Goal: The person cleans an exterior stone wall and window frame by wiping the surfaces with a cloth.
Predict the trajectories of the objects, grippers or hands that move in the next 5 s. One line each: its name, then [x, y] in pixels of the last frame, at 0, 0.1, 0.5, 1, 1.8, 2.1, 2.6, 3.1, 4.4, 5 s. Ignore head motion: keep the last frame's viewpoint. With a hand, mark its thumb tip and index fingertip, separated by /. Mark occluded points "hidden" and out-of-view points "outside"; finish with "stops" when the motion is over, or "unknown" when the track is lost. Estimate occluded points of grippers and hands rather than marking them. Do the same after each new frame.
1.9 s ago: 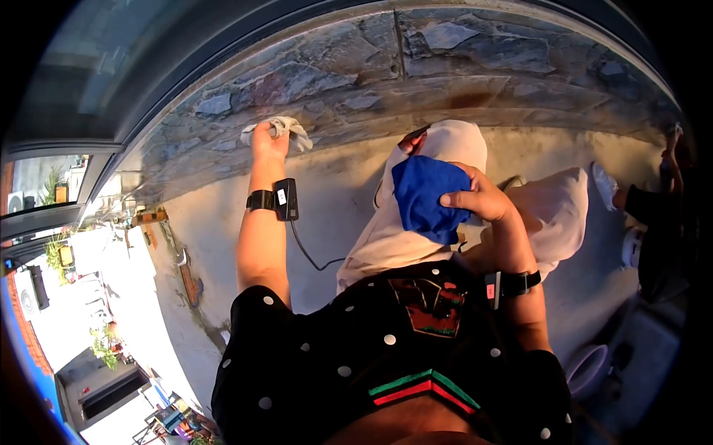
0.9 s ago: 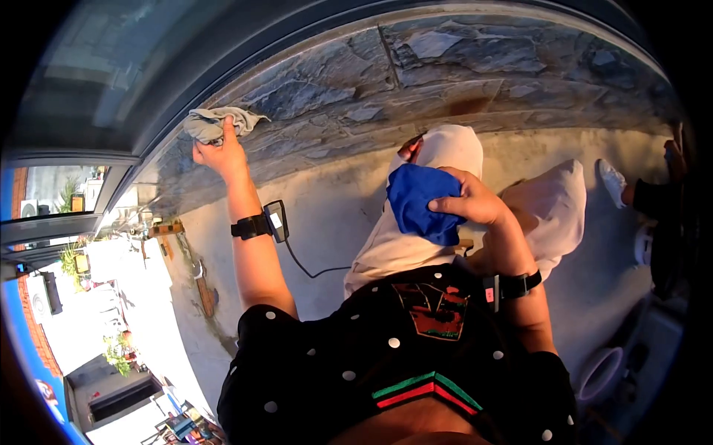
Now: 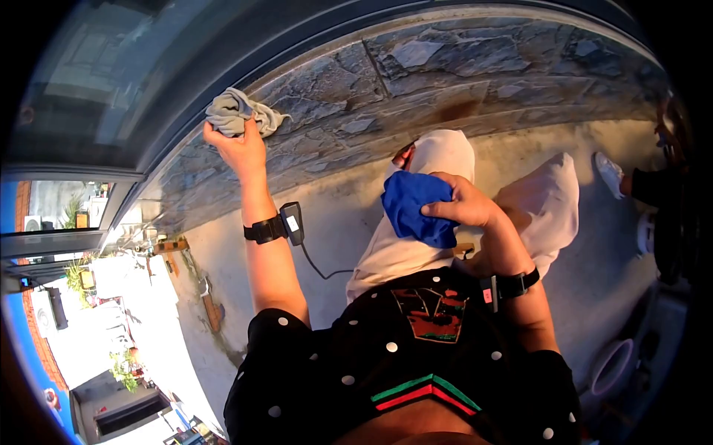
light grey cleaning rag: [237, 112] [229, 131] [307, 73] [294, 77] [300, 109] [308, 114] [230, 158] [367, 92] [328, 83] [265, 113]
left hand: [249, 113]/[214, 115] [231, 124]/[199, 130] [315, 85]/[286, 62] [299, 90]/[271, 62] [302, 123]/[288, 99] [313, 121]/[317, 99] [229, 152]/[207, 162] [361, 102]/[356, 81] [330, 92]/[305, 74] [267, 115]/[239, 115]

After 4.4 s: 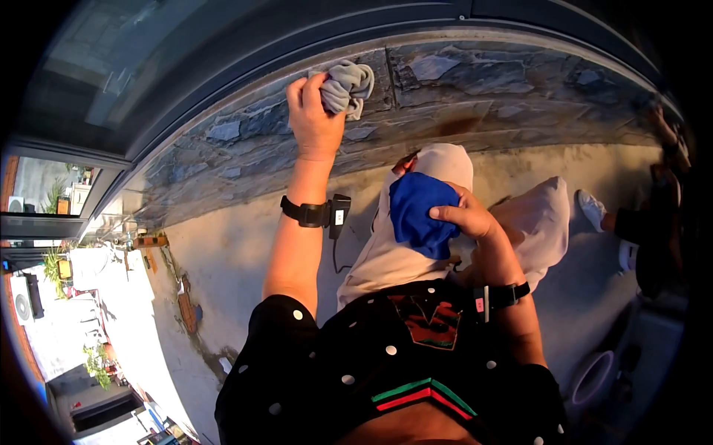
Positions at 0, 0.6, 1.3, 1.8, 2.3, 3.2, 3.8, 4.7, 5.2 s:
light grey cleaning rag: [345, 87] [272, 110] [255, 149] [281, 151] [333, 152] [330, 159] [249, 176] [332, 161] [273, 155]
left hand: [344, 96]/[324, 74] [274, 112]/[245, 109] [253, 154]/[239, 141] [270, 147]/[272, 144] [327, 145]/[320, 142] [321, 153]/[323, 153] [239, 171]/[241, 168] [314, 160]/[315, 157] [259, 154]/[259, 148]

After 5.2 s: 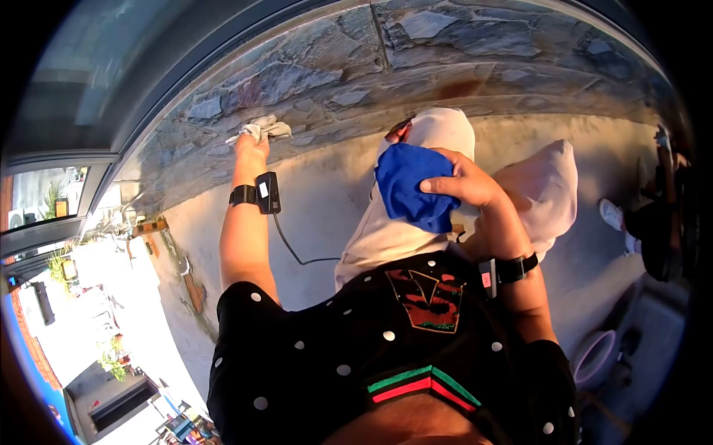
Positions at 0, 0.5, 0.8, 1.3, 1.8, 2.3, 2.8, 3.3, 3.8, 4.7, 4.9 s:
light grey cleaning rag: [262, 128] [355, 92] [228, 130] [361, 83] [248, 96] [329, 47] [266, 69] [414, 42] [228, 115] [312, 108] [253, 129]
left hand: [247, 128]/[247, 122] [332, 83]/[339, 75] [209, 133]/[215, 122] [340, 72]/[344, 69] [215, 98]/[224, 87] [332, 57]/[310, 41] [269, 76]/[242, 64] [397, 57]/[422, 39] [219, 126]/[212, 108] [306, 114]/[294, 99] [248, 133]/[232, 126]

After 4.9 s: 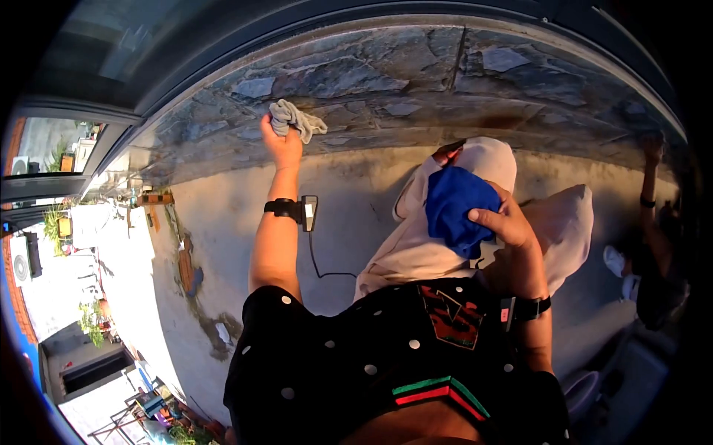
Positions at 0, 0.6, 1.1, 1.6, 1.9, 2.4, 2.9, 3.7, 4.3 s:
light grey cleaning rag: [295, 119] [296, 125] [345, 124] [241, 149] [291, 145] [383, 136] [298, 142] [350, 139] [388, 144]
left hand: [289, 123]/[273, 111] [292, 121]/[274, 125] [343, 124]/[328, 116] [236, 143]/[236, 149] [284, 140]/[283, 134] [370, 128]/[368, 128] [283, 137]/[293, 129] [344, 135]/[345, 132] [394, 154]/[396, 150]

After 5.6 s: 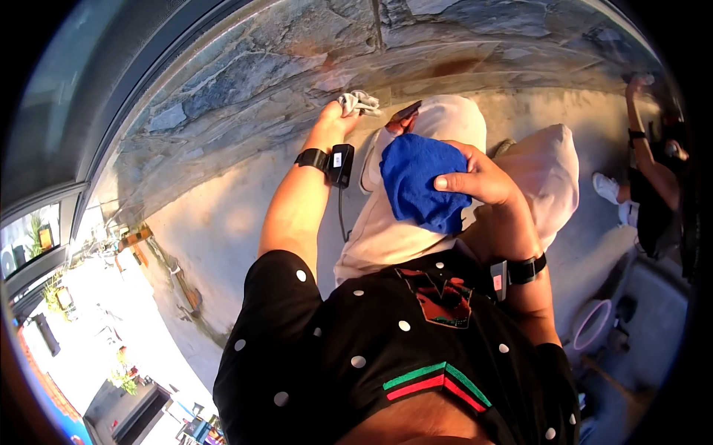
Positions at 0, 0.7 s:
light grey cleaning rag: [358, 103] [235, 124]
left hand: [350, 97]/[356, 91] [219, 129]/[224, 115]

